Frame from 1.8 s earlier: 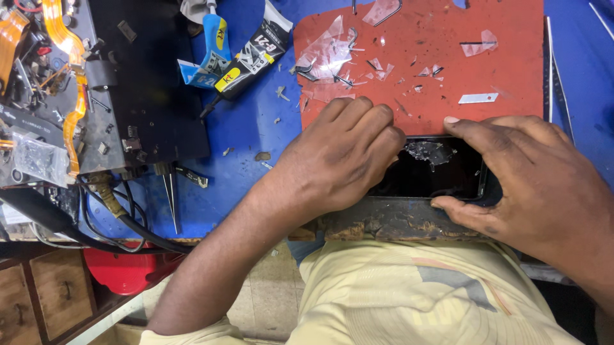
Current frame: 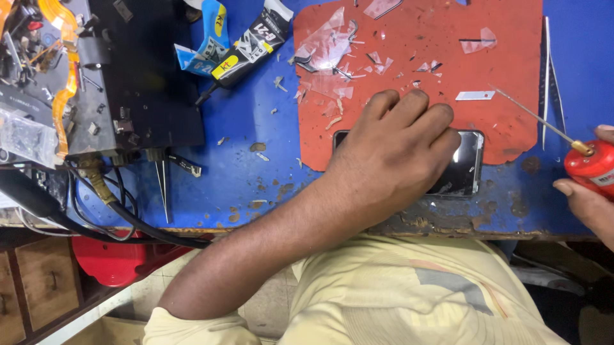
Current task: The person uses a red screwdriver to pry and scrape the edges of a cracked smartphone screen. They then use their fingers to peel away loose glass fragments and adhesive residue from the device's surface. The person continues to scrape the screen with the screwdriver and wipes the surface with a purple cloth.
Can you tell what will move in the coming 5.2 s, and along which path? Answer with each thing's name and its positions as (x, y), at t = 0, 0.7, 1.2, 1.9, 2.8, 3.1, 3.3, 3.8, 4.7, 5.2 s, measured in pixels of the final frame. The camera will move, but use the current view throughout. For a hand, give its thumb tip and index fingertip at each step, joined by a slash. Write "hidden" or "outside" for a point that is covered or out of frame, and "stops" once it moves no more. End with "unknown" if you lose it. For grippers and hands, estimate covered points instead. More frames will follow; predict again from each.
red electric screwdriver: (587, 161) (570, 162) (556, 180) (544, 183) (532, 189) (531, 188) (531, 189) (523, 221) (520, 268) outside
left hand: (435, 153)/(433, 145) (424, 113)/(424, 101) (344, 88)/(360, 69) (410, 177)/(442, 102) (408, 178)/(439, 100) (407, 178)/(440, 100) (408, 178)/(440, 103) (412, 201)/(432, 163) (347, 263)/(322, 254) (341, 115)/(311, 116)
right hand: (562, 182)/(596, 160) (548, 184)/(572, 163) (539, 198)/(554, 155) (532, 200)/(541, 164) (520, 208)/(533, 162) (518, 210)/(531, 161) (520, 209)/(529, 163) (522, 250)/(524, 191) (512, 274)/(504, 234) (555, 139)/(586, 109)

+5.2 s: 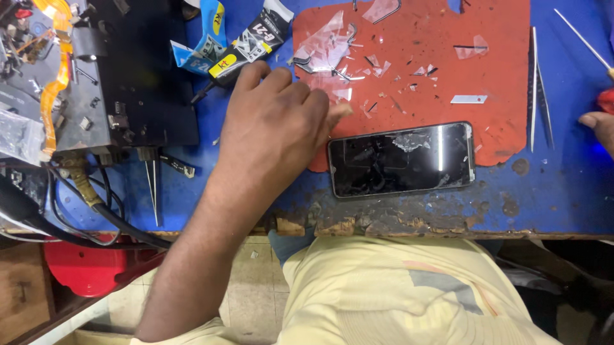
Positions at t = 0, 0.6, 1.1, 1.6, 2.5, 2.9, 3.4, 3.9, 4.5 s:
small silver cutter blade: (469, 99) (469, 99) (455, 101) (464, 130) (426, 151) (425, 152) (430, 139) (428, 143) (421, 139)
left hand: (341, 112)/(312, 113) (349, 135)/(366, 106) (396, 200)/(408, 127) (397, 206)/(400, 127) (407, 191)/(419, 130) (407, 191)/(419, 130) (406, 192)/(418, 125) (404, 193)/(414, 125) unknown
right hand: (535, 140)/(562, 113) (552, 120)/(554, 117) (471, 107)/(479, 90) (479, 158)/(481, 151) (452, 177)/(445, 161) (451, 182)/(445, 164) (460, 148)/(450, 132) (460, 153)/(448, 143) (449, 151)/(441, 136)

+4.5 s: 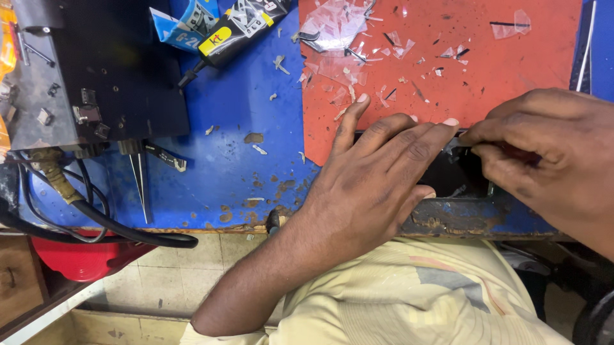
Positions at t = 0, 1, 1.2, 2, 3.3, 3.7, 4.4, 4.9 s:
cracked black smartphone: hidden (423, 165) (421, 168) (425, 164) (441, 164) stops
right hand: (479, 148)/(472, 130) (490, 164)/(477, 147) (505, 162)/(495, 150) (531, 159)/(527, 148) (546, 148)/(551, 141) (542, 152)/(546, 144) stops

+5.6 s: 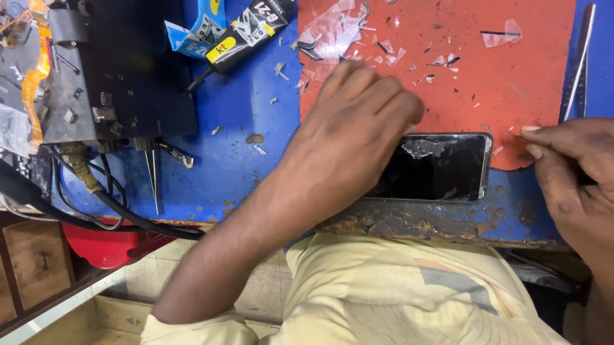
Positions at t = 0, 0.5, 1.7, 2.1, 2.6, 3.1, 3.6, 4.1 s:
cracked black smartphone: (413, 167) (394, 171) (382, 171) stops
left hand: (403, 132)/(402, 123) (388, 215)/(380, 137) (381, 214)/(371, 131) stops
right hand: (542, 148)/(535, 143) (437, 178)/(413, 156) (429, 159)/(409, 147) (452, 163)/(418, 152) (455, 158)/(421, 149) (466, 165)/(429, 157) (465, 168)/(423, 162) (471, 160)/(433, 162)

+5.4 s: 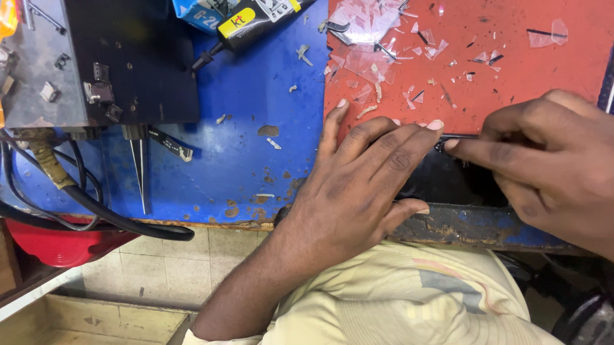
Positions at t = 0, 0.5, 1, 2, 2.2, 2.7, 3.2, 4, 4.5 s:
right hand: (499, 161)/(462, 148) (452, 146)/(453, 129) (447, 151)/(449, 133) (444, 150)/(444, 132) (444, 149)/(446, 131) (470, 132)/(459, 114) (454, 145)/(452, 132) (471, 123)/(469, 107) (451, 145)/(453, 126)

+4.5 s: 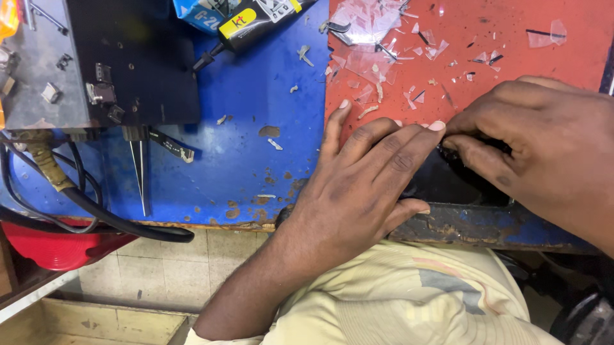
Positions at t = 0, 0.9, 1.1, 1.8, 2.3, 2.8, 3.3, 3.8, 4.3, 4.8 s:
right hand: (452, 145)/(455, 126) (522, 102)/(498, 85) (497, 117)/(496, 102) (462, 143)/(460, 125) (472, 133)/(476, 118) (461, 146)/(470, 135) (484, 119)/(502, 102) (498, 104)/(493, 99) (458, 144)/(449, 123) (494, 101)/(501, 92)

